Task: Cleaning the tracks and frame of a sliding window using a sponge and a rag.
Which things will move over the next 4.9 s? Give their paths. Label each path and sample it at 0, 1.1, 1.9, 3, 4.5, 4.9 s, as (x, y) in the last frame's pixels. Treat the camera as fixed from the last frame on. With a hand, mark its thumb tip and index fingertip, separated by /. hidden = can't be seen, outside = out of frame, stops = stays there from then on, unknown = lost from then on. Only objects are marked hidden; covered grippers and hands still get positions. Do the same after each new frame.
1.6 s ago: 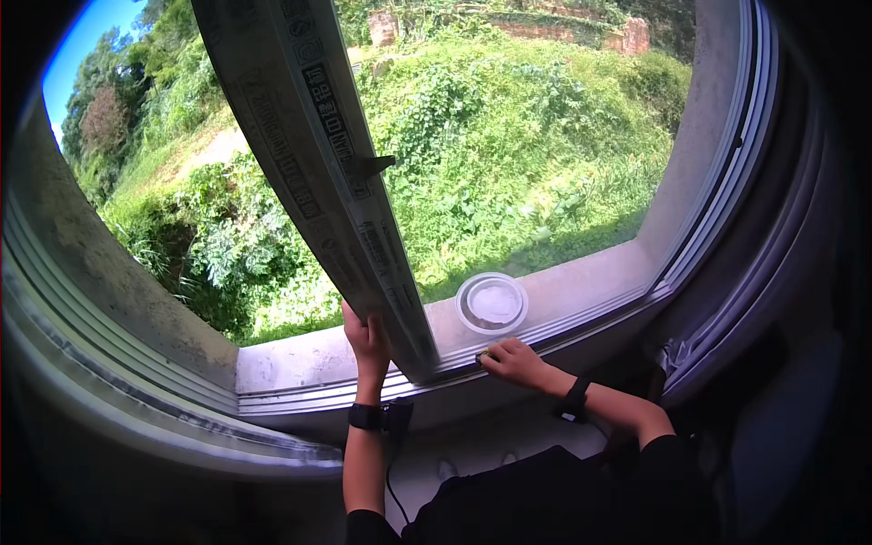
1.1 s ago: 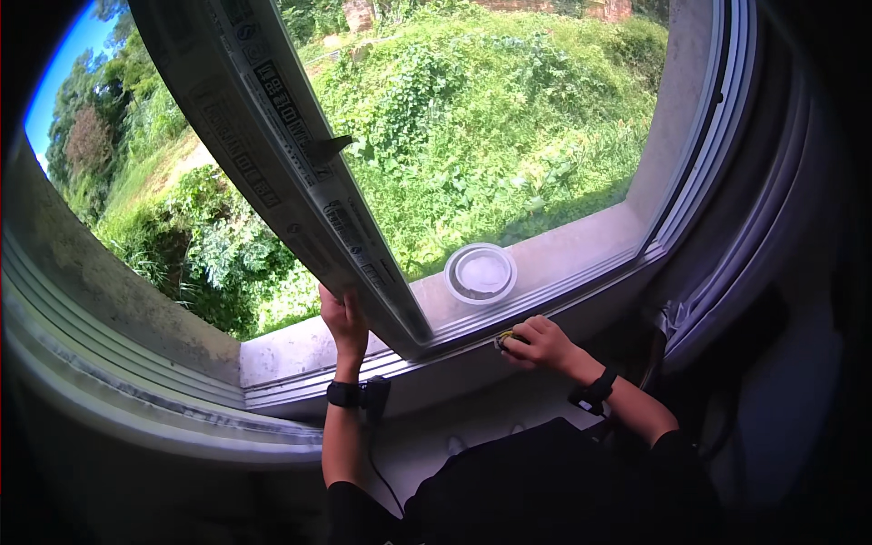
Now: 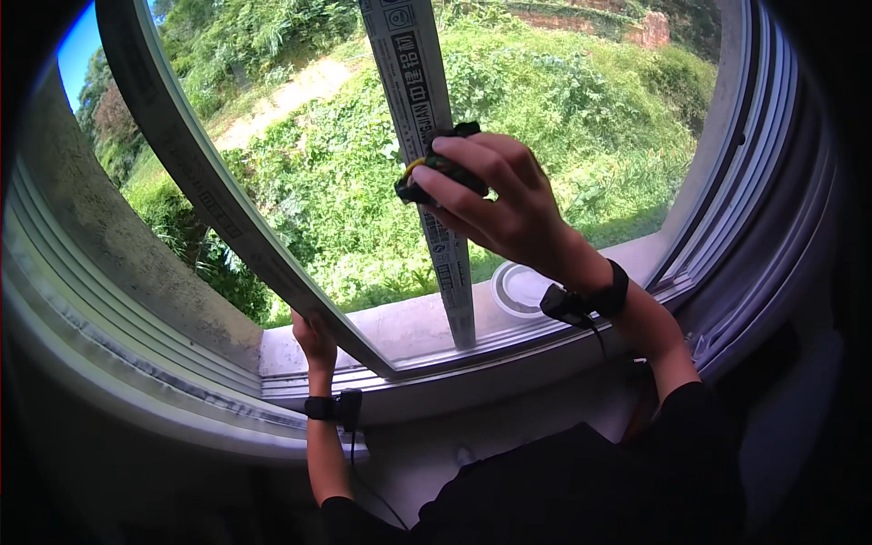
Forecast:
yellow-green sponge with dark red rag: (436, 169) (404, 224) (386, 283) (369, 457) (245, 499) (281, 522)
sliding window sash: (198, 184) (216, 221) (211, 238) (215, 355) stops
left hand: (313, 311)/(309, 295) (311, 312)/(317, 297) (306, 320)/(318, 306) outside (140, 538)/(131, 535) (138, 532)/(131, 529)
right hand: (438, 201)/(425, 177) (429, 233)/(403, 220) (402, 295)/(374, 292) (376, 457)/(355, 453) (245, 501)/(236, 495) (281, 523)/(270, 515)

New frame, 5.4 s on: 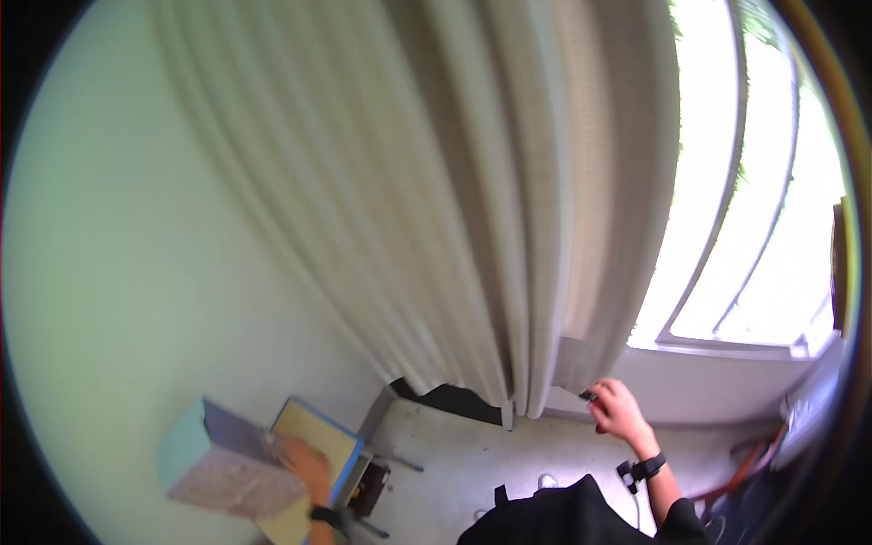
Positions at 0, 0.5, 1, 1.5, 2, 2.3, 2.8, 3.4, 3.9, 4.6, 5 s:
yellow-green sponge with dark red rag: (590, 399) (702, 359) (709, 409) (702, 416) (758, 295) (761, 206) (772, 249) (766, 243) (754, 241) (751, 211) (739, 223)
sliding window sash: (729, 191) (729, 191) (752, 128) (754, 120) (726, 103) (723, 98) (721, 95) (717, 91) (714, 99) stops
left hand: (326, 455)/(301, 439) (631, 363)/(630, 344) (726, 149)/(709, 140) (725, 175)/(703, 139) (713, 199)/(696, 192) stops
right hand: (593, 409)/(592, 393) (697, 366)/(705, 350) (705, 412)/(710, 400) (700, 419)/(706, 405) (749, 303)/(762, 285) (753, 218)/(762, 201) (771, 245)/(782, 233) (757, 244)/(769, 225) (747, 252)/(759, 224) (745, 226)/(754, 201) (735, 236)/(741, 209)

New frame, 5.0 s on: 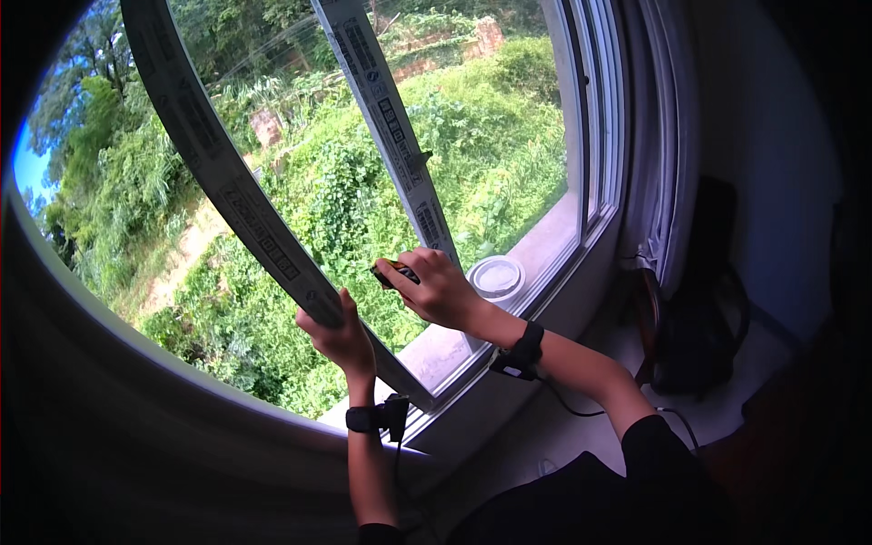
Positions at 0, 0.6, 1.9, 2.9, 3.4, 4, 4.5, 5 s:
yellow-green sponge with dark red rag: (395, 275) (407, 297) (369, 229) (368, 110) (438, 344) (429, 364) (433, 367) (426, 385)
sliding window sash: (234, 198) (233, 197) (251, 205) (277, 248) stops
grey curtain: (143, 416) (143, 416) (143, 416) (143, 416) (84, 476) hidden hidden (120, 442)
left hand: (343, 291)/(313, 299) (341, 291)/(314, 298) (354, 292)/(317, 297) (371, 357)/(346, 347) outside unknown
right hand: (403, 289)/(381, 263) (415, 316)/(401, 294) (369, 234)/(354, 232) (365, 125)/(353, 102) (449, 358)/(436, 363) (444, 366)/(429, 372) (447, 370)/(429, 373) (428, 380)/(416, 373)

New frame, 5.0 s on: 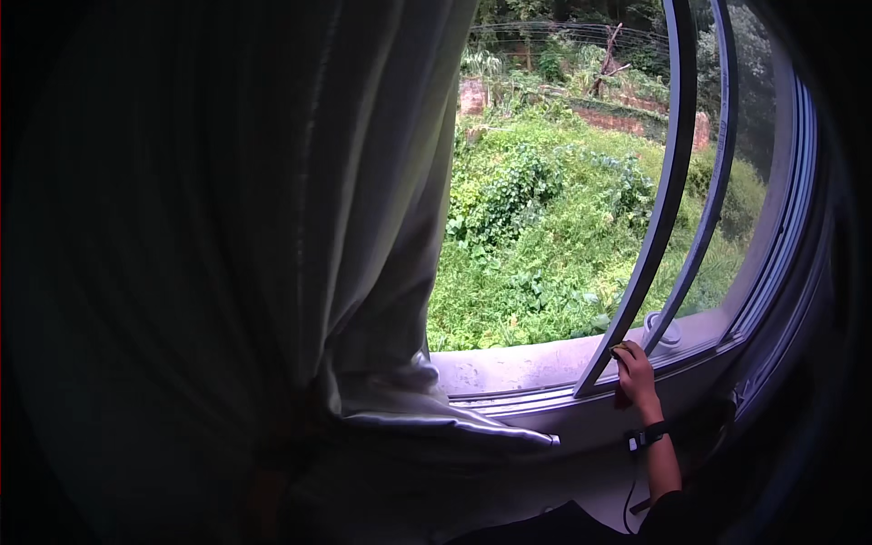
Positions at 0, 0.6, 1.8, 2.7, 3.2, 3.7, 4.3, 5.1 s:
yellow-green sponge with dark red rag: (620, 365) (615, 404) (744, 237) (745, 217) (718, 223) (722, 211) (732, 209) (718, 218)
sliding window sash: (670, 191) (670, 191) (663, 122) (667, 153) (665, 150) (677, 162) (671, 171) (674, 169)
left hand: (299, 370)/(295, 353) (168, 382)/(152, 377) (607, 269)/(593, 265) (612, 274)/(595, 267) (612, 273)/(597, 269) (622, 271)/(607, 271) stops
right hand: (623, 362)/(620, 352) (620, 396)/(620, 385) (745, 225)/(751, 212) (742, 216)/(747, 197) (727, 224)/(722, 210) (722, 225)/(719, 204) (724, 222)/(723, 198) (723, 229)/(721, 206)

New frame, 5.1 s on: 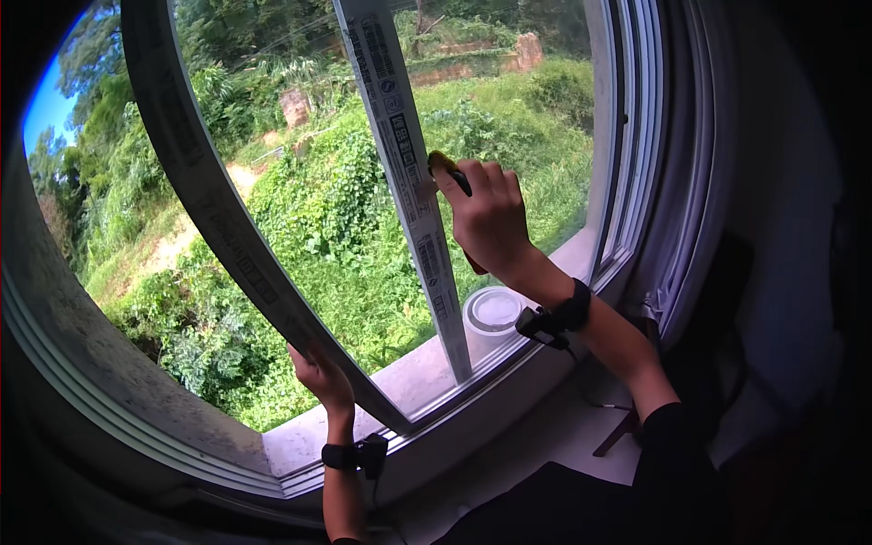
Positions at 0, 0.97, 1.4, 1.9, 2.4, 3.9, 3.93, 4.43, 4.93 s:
yellow-green sponge with dark red rag: (450, 174) (455, 169) (442, 177) (421, 203) (370, 278) (574, 198) (572, 206) (587, 106) (591, 124)
sliding window sash: (221, 218) (213, 197) (215, 210) (219, 218) (228, 241) (226, 248) (235, 241) (208, 287) (192, 276)
left hand: (307, 341)/(305, 326) (309, 338)/(312, 324) (306, 339)/(309, 328) (305, 334)/(309, 324) (309, 336)/(318, 331) (306, 399)/(280, 407) (311, 392)/(282, 401) (296, 413)/(274, 421) (285, 414)/(262, 423)
right hand: (470, 184)/(444, 153) (476, 185)/(444, 149) (468, 183)/(438, 149) (424, 221)/(403, 196) (369, 313)/(348, 316) (566, 206)/(561, 208) (568, 219)/(562, 221) (577, 90)/(577, 76) (583, 132)/(584, 120)

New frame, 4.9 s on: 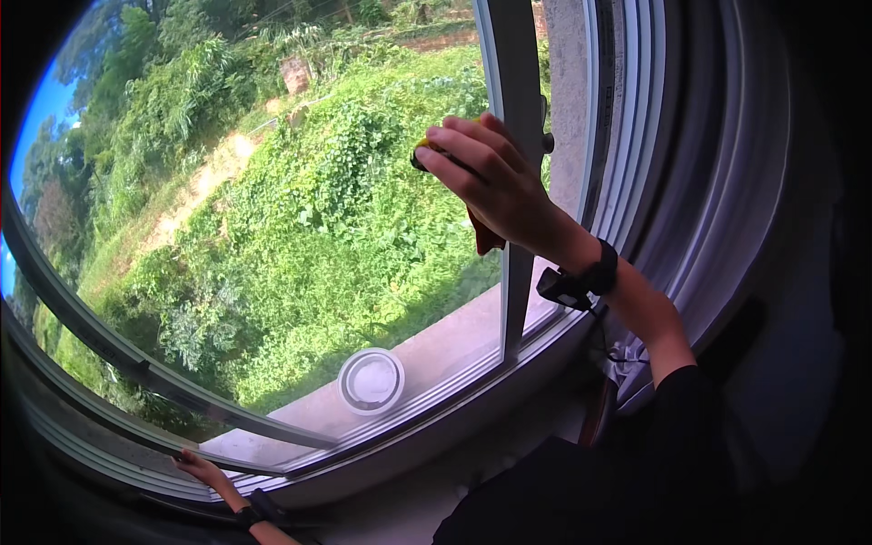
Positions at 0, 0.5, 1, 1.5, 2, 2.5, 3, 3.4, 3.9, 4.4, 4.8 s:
yellow-green sponge with dark red rag: (456, 174) (470, 330) (376, 252) (461, 250) (443, 365) (399, 404) (355, 343) (302, 451) (258, 524) (239, 490) (216, 438)
sliding window sash: (75, 398) (72, 399) (75, 399) (75, 400) (78, 392) (85, 409) (125, 442) stops
left hand: (182, 451)/(173, 451) (180, 448)/(171, 449) (180, 456)/(172, 455) (180, 457)/(172, 457) (181, 452)/(172, 451) (185, 451)/(178, 450) (405, 532)/(405, 530) (339, 541)/(342, 537) (261, 523)/(268, 514) (236, 493)/(246, 478) (199, 466)/(175, 440)
right hand: (445, 189)/(422, 176) (463, 346)/(455, 349) (366, 288)/(340, 292) (452, 283)/(429, 279) (444, 390)/(431, 393) (412, 418)/(402, 418) (350, 363)/(330, 363) (319, 472)/(305, 474) (271, 531)/(243, 528) (258, 513)/(234, 494) (233, 459)/(206, 448)

